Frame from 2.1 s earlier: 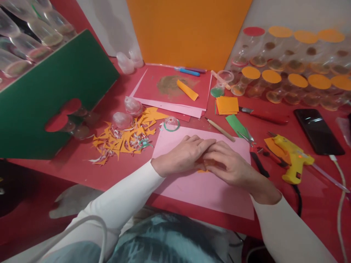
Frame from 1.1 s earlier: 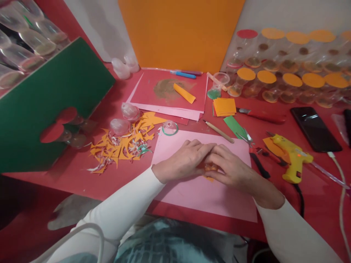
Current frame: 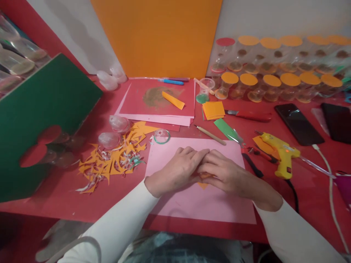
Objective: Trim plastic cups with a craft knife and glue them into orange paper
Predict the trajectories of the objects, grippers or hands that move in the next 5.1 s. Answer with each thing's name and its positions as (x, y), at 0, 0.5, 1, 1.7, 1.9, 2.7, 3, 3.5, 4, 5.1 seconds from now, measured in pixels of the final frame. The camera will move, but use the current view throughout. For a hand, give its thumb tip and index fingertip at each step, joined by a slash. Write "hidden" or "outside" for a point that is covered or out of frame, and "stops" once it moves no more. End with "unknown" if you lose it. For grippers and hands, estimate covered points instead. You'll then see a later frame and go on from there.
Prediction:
orange paper square with clear plastic cup piece: (204, 178) (205, 178) (204, 177) (207, 177) (206, 180) (205, 179) (205, 177) (205, 176) (204, 168) (201, 160)
left hand: (205, 179)/(209, 152) (203, 177)/(209, 152) (203, 175)/(210, 152) (206, 179)/(210, 152) (204, 179)/(211, 153) (203, 177)/(209, 152) (203, 179)/(210, 152) (204, 177)/(209, 152) (188, 157)/(202, 143) (190, 145)/(189, 140)
right hand: (200, 178)/(197, 178) (199, 179)/(196, 179) (199, 179)/(198, 178) (201, 180)/(200, 178) (203, 180)/(198, 179) (204, 178)/(200, 181) (203, 179)/(202, 181) (203, 180)/(199, 178) (202, 176)/(201, 172) (200, 166)/(199, 164)

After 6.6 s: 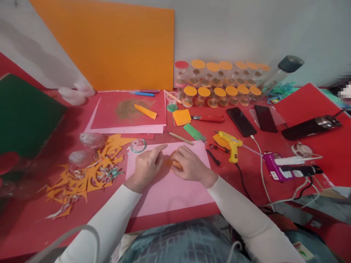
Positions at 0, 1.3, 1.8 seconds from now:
left hand: (158, 152)/(165, 146) (165, 155)/(167, 148) (170, 157)/(170, 147)
right hand: (172, 165)/(172, 165) (168, 173)/(169, 168) (173, 169)/(166, 166)

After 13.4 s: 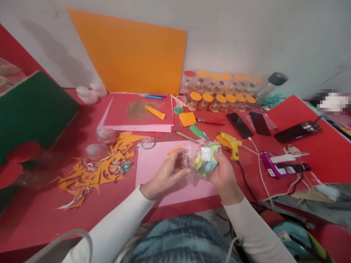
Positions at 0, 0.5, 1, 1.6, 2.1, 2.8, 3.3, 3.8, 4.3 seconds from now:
clear zip bag of green and yellow packets: (202, 161) (199, 158) (200, 173) (193, 178) (194, 173) (194, 175) stops
left hand: (191, 169)/(188, 153) (176, 151)/(173, 150) (187, 169)/(173, 171) (194, 174)/(176, 177) (187, 189)/(185, 190) (192, 189)/(188, 192) (190, 188)/(190, 187) (189, 192)/(188, 195) (189, 196)/(189, 198)
right hand: (211, 150)/(205, 145) (213, 149)/(208, 148) (220, 163)/(220, 159) (191, 182)/(199, 187) (192, 182)/(194, 186) (197, 181)/(197, 186) (197, 179)/(198, 184) (197, 177)/(199, 182) (197, 176)/(199, 181)

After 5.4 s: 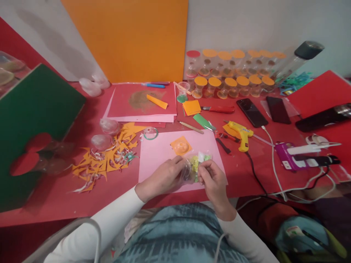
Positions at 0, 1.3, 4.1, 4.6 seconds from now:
small candy wrapper: hidden hidden (178, 163) (185, 162)
left hand: (183, 175)/(187, 172) (180, 166)/(183, 165) unknown
right hand: (198, 166)/(200, 171) (199, 165)/(200, 171) (181, 165)/(176, 163) (190, 163)/(185, 160)

